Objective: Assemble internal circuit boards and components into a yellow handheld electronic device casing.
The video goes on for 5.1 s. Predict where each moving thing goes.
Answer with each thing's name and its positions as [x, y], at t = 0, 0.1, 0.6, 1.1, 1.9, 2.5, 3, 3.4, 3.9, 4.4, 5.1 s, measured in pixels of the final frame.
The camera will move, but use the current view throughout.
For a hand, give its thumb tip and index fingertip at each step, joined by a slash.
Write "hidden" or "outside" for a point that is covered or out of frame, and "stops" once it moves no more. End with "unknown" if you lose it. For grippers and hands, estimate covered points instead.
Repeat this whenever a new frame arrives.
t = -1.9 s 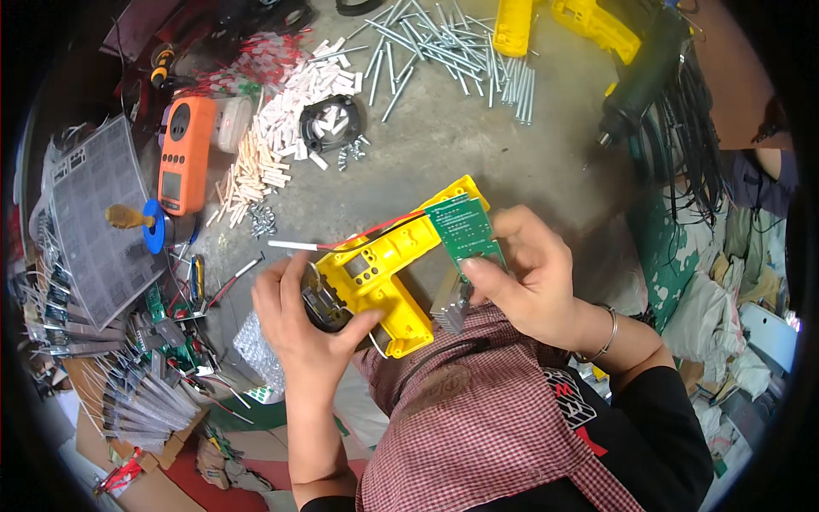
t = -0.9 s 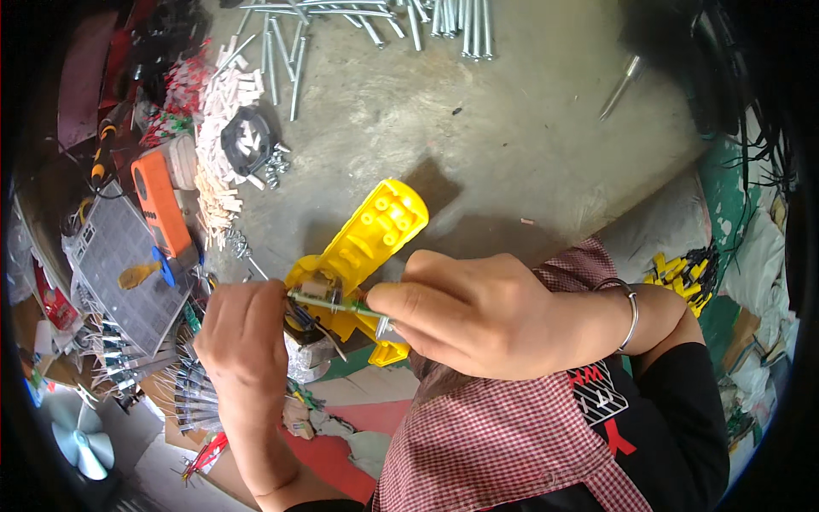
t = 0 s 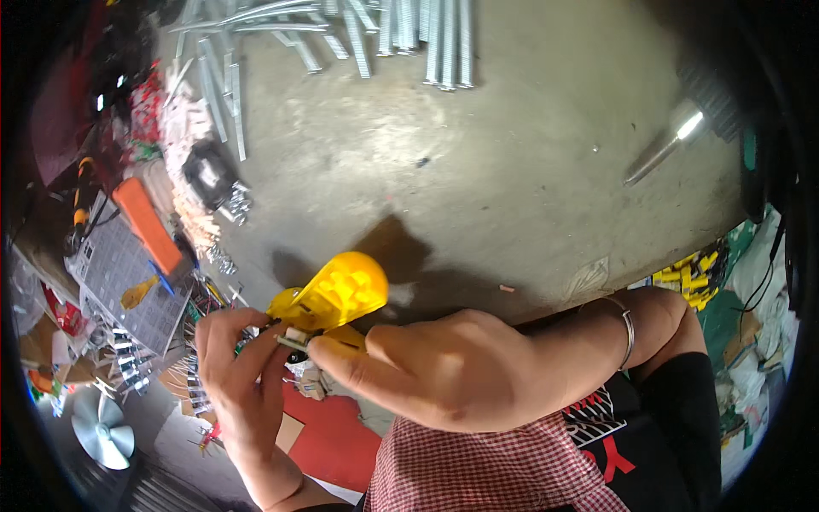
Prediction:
green circuit board: [294, 340] [291, 337] [326, 326] [344, 297] [317, 298] [321, 304] [333, 297] [331, 289] stops
black and yellow soldering iron: [82, 205] [82, 205] [82, 205] hidden hidden hidden [220, 396] [266, 356] [269, 346] [256, 353] [274, 372]
left hand: [279, 354]/[276, 332] [291, 342]/[284, 326] [317, 333]/[298, 329] [324, 345]/[308, 349] [329, 334]/[310, 335] [324, 331]/[314, 332] [332, 327]/[324, 323] [329, 322]/[323, 316] stops
right hand: [382, 375]/[327, 343] [378, 368]/[320, 338] [386, 357]/[337, 325] [382, 342]/[347, 304] [348, 336]/[346, 331] [100, 163]/[88, 174] [75, 358]/[161, 248] [189, 300]/[259, 246] [206, 273]/[252, 217] [198, 272]/[234, 244] [208, 306]/[253, 257]

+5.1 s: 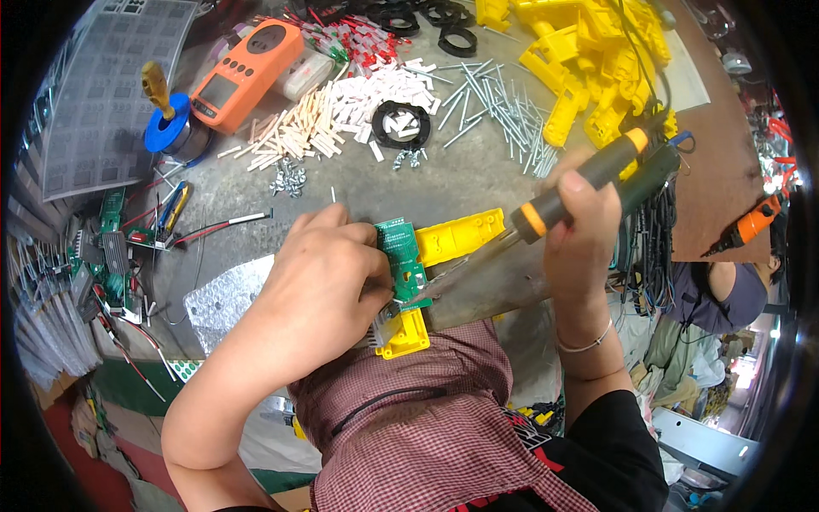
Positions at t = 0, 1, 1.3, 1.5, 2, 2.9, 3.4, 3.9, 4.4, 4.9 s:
green circuit board: [404, 262] [401, 263] [400, 263] [397, 255] [393, 243] stops
black and yellow soldering iron: [541, 212] [563, 214] [566, 211] [567, 206] [553, 191] [535, 166] [524, 156] [521, 156] stops
left hand: [375, 298]/[375, 283] [388, 338]/[384, 295] [390, 345]/[384, 301] [387, 334]/[381, 295] [323, 230]/[300, 206] [366, 277]/[371, 263] [371, 272]/[371, 257] stops
right hand: [556, 174]/[550, 179] [586, 175]/[572, 181] [592, 169]/[576, 177] [593, 172]/[573, 179] [578, 157]/[559, 165] [550, 122]/[537, 136] [537, 115]/[525, 129] [531, 121]/[518, 130] [520, 119]/[518, 137] [525, 125]/[523, 137]

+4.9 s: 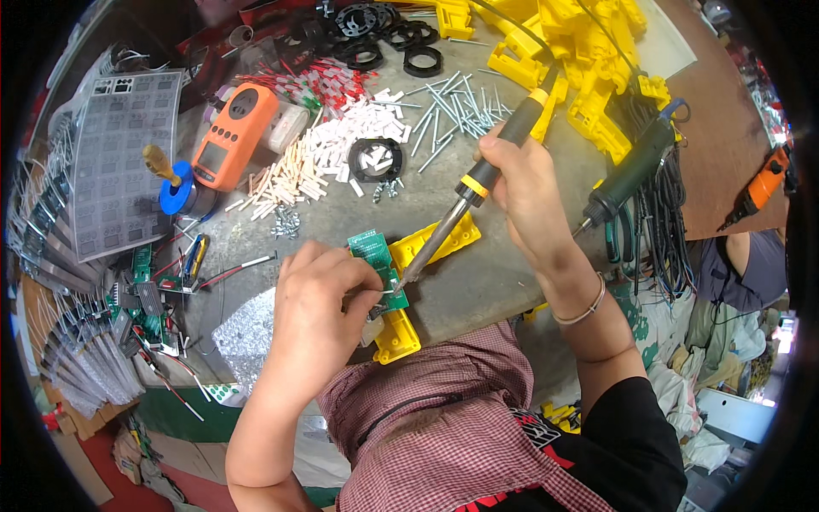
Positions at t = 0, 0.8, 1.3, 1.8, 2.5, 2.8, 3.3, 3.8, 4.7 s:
black and yellow soldering iron: [482, 177] [505, 173] [519, 168] [441, 56] [229, 65] stops
black power cord: hidden hidden hidden hidden hidden hidden [690, 143] [736, 99] [300, 86]
left hand: [367, 296]/[367, 286] [371, 295]/[369, 285] [374, 302]/[370, 290] [388, 338]/[374, 306] [378, 339]/[354, 300] [320, 313]/[311, 294] [330, 317]/[337, 304] [383, 347]/[404, 322] [300, 169]/[320, 179]
right hand: [484, 137]/[486, 150] [511, 135]/[509, 140] [530, 132]/[525, 134] [472, 31]/[464, 40] [389, 62]/[379, 27] [698, 200]/[697, 194] [690, 151]/[702, 158] [731, 117]/[736, 126] [371, 232]/[358, 248]

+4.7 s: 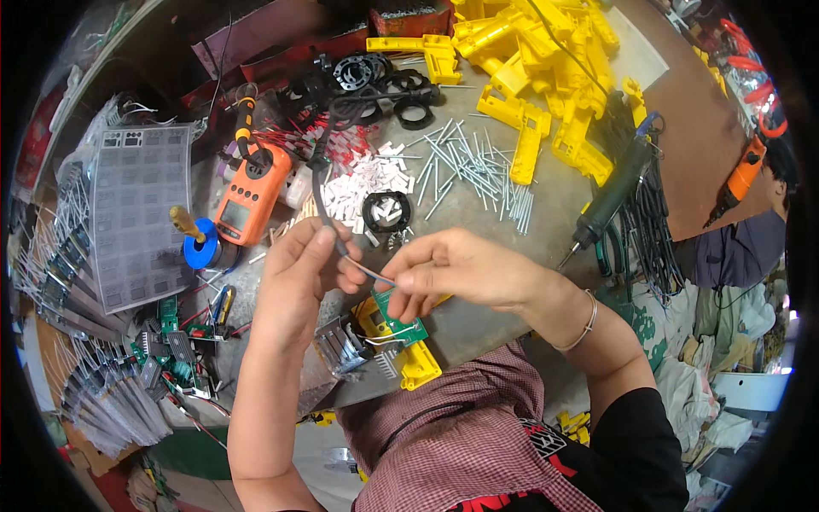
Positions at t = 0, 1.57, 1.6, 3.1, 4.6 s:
black and yellow soldering iron: [244, 125] [243, 121] [250, 104] [475, 229] hidden
black power cord: [320, 151] [326, 191] [326, 192] [333, 192] [335, 190]
left hand: [327, 227]/[343, 234] [343, 314]/[344, 302] [347, 317]/[349, 306] [369, 323]/[370, 312] [373, 325]/[374, 313]
right hand: [395, 278]/[382, 291] [252, 121]/[240, 101] [249, 110]/[241, 92] [481, 194]/[480, 202] unknown

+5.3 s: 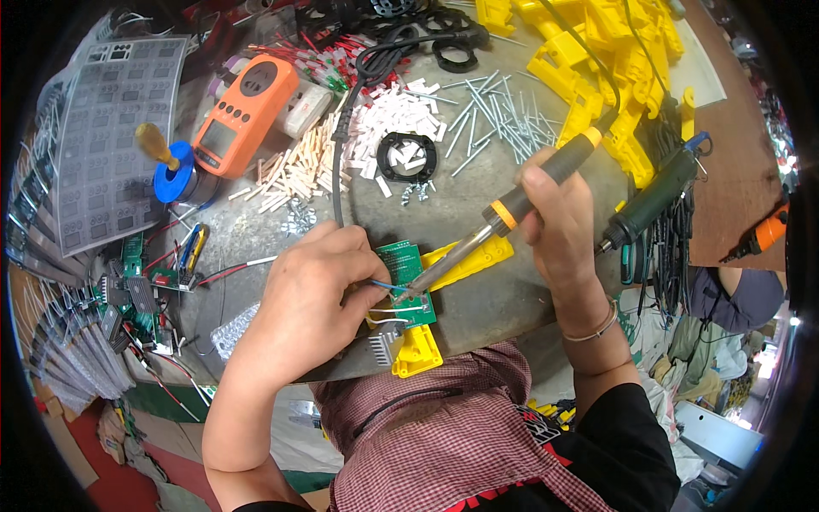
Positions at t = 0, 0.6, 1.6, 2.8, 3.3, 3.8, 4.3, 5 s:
black and yellow soldering iron: [512, 207] [518, 207] [537, 194] [531, 195] [531, 196] [531, 195] [530, 194] [551, 187]
right hand: [527, 169]/[518, 178] [534, 167]/[527, 178] [545, 154]/[544, 164] [534, 152]/[532, 165] [530, 153]/[531, 166] [534, 152]/[534, 164] [530, 151]/[528, 162] [556, 145]/[556, 155]

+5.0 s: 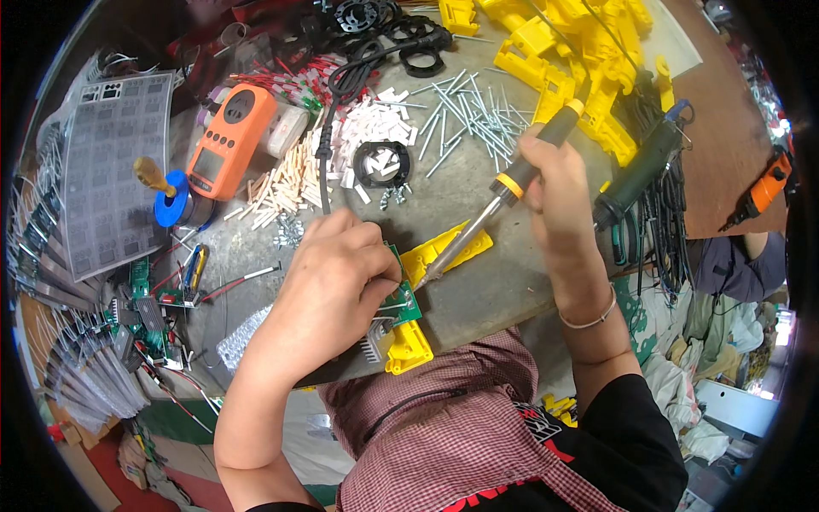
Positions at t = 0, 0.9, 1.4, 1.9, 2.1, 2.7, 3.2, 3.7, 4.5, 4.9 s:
green circuit board: [402, 289] [402, 289] [402, 289] [402, 289] [389, 287] [389, 286] [392, 282] [386, 310] [388, 326] [387, 323]
yellow casing half: [416, 266] [416, 266] [416, 266] [416, 266] [416, 266] [416, 266] [416, 266] [389, 296] [379, 304] [392, 303]
black and yellow soldering iron: [517, 177] [231, 40] [237, 58] [237, 58] [237, 58] [237, 58] hidden hidden hidden hidden
black power cord: [326, 136] [327, 139] [329, 144] [435, 115] [576, 197] [554, 195] [546, 181] [547, 193] [539, 197] [543, 203]
fan and heater assembly with white wires: hidden hidden hidden [317, 313] [317, 313] [317, 313] [317, 313] [317, 313] [336, 359] [324, 316]
left hand: [380, 286]/[386, 277] [398, 289]/[400, 280] [395, 295]/[402, 287] [342, 365]/[328, 340] [389, 373]/[380, 341] [374, 364]/[375, 336] [378, 360]/[377, 332] [368, 388]/[361, 354] [342, 311]/[367, 262] [371, 393]/[343, 351]
right hand: [522, 135]/[524, 146] [263, 50]/[241, 22] [388, 77]/[352, 68] [453, 23]/outside [593, 110]/[607, 111] [432, 321]/[417, 285] [417, 288]/[414, 269] [418, 351]/[391, 285] [420, 358]/[386, 297] [416, 361]/[388, 304]

